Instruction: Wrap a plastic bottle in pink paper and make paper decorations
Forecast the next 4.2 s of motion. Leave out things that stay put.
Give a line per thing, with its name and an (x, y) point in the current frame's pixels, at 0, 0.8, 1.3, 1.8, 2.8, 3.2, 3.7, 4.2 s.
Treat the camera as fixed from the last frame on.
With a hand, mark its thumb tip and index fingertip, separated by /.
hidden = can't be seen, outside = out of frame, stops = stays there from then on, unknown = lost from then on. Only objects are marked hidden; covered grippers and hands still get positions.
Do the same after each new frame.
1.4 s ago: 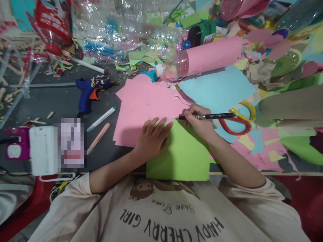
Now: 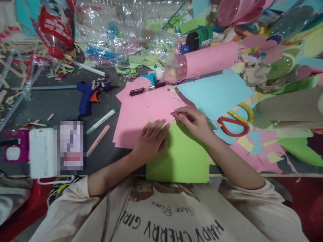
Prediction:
green paper sheet: (178, 153) (178, 152) (179, 156) (190, 96) (193, 105) (182, 133) (179, 133) (179, 132)
left hand: (165, 140)/(169, 125) (158, 129)/(158, 115) (163, 133)/(166, 117) (165, 111)/(169, 106) (157, 107)/(157, 110) (161, 109)/(161, 119) (165, 115)/(159, 121) (167, 114)/(158, 121)
right hand: (177, 115)/(171, 114) (179, 125)/(180, 124) (186, 125)/(180, 130) (170, 100)/(163, 84) (190, 115)/(186, 113) (171, 130)/(169, 128) (163, 109)/(166, 113) (164, 108)/(166, 112)

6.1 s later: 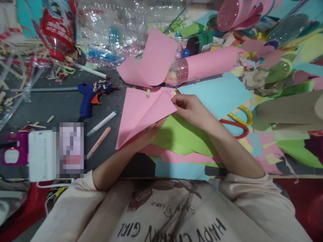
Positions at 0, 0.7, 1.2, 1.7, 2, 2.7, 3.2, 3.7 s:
green paper sheet: (182, 136) (182, 139) (182, 139) (186, 125) (187, 127) (187, 120) (184, 107) (184, 76)
left hand: (162, 119)/(162, 113) (165, 115)/(160, 120) (164, 116)/(160, 121) (150, 101)/(144, 110) (161, 107)/(156, 110) (161, 106)/(156, 109) (152, 101)/(147, 105) (154, 104)/(155, 95)
right hand: (168, 109)/(172, 112) (166, 113)/(167, 117) (165, 115)/(168, 119) (186, 108)/(190, 112) (184, 111)/(190, 114) (211, 102)/(216, 108) (242, 81)/(241, 86) (195, 92)/(198, 101)

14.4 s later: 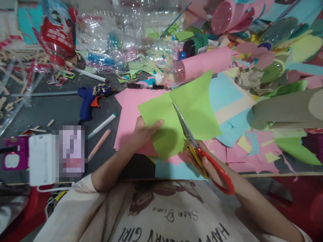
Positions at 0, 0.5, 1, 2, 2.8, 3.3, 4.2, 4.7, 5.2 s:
green paper sheet: (177, 118) (177, 118) (177, 119) (177, 120) (177, 120) (177, 122) (162, 127) stops
red and yellow scissors: (194, 146) (193, 144) (193, 143) (194, 140) (193, 138) (195, 139) (217, 122) (222, 120) (222, 120)
left hand: (166, 120)/(160, 112) (167, 120)/(160, 112) (167, 121)/(162, 113) (166, 121)/(162, 114) (166, 121)/(162, 112) (166, 122)/(162, 112) (162, 116)/(161, 111) stops
right hand: (199, 158)/(184, 151) (194, 156)/(184, 149) (196, 155)/(184, 150) (197, 149)/(185, 147) (194, 149)/(184, 144) (195, 147)/(185, 145) (221, 119)/(219, 112) (214, 18)/(230, 2) unknown

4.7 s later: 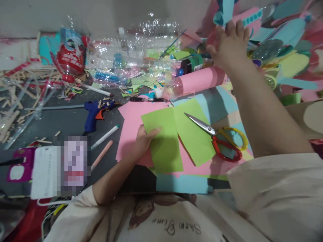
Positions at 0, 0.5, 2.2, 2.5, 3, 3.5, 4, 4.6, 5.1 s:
green paper sheet: (164, 140) (163, 139) (154, 137) (160, 126) (164, 129) (165, 136) stops
pink paper scrap: (192, 39) hidden (150, 96) stops
left hand: (163, 128)/(162, 124) (162, 128)/(162, 126) (149, 114)/(150, 115) (152, 115)/(157, 117) (163, 126)/(160, 118) (162, 127)/(162, 121) (163, 127)/(162, 119) (163, 127)/(162, 123) (162, 127)/(162, 124)

